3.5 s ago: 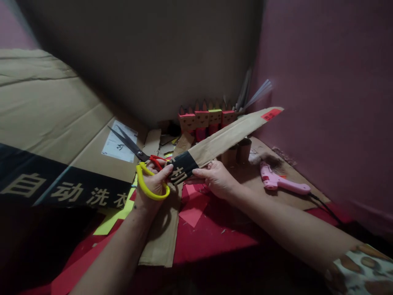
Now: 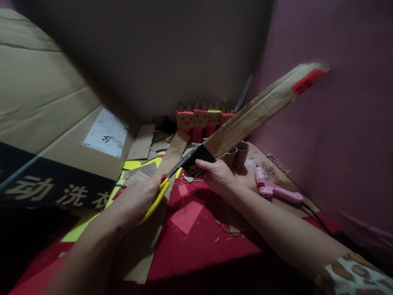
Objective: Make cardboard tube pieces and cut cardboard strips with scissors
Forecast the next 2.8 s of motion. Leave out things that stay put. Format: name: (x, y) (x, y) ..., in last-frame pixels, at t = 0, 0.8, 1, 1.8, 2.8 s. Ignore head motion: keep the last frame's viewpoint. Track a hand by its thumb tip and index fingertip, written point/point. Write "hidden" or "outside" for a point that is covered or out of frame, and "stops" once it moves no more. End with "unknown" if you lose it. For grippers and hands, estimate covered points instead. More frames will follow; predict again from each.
yellow and red handled scissors: (168, 177) (161, 169) (168, 174) (170, 178) (157, 162)
long cardboard strip with black end and red label: (252, 117) (239, 119) (249, 114) (250, 116) (230, 132)
left hand: (165, 191)/(164, 191) (165, 183)/(163, 181) (169, 187)/(168, 188) (169, 192)/(169, 190) (177, 177)/(169, 171)
right hand: (196, 161)/(197, 156) (194, 165)/(192, 160) (194, 164)/(193, 158) (195, 164)/(195, 157) (193, 168)/(189, 165)

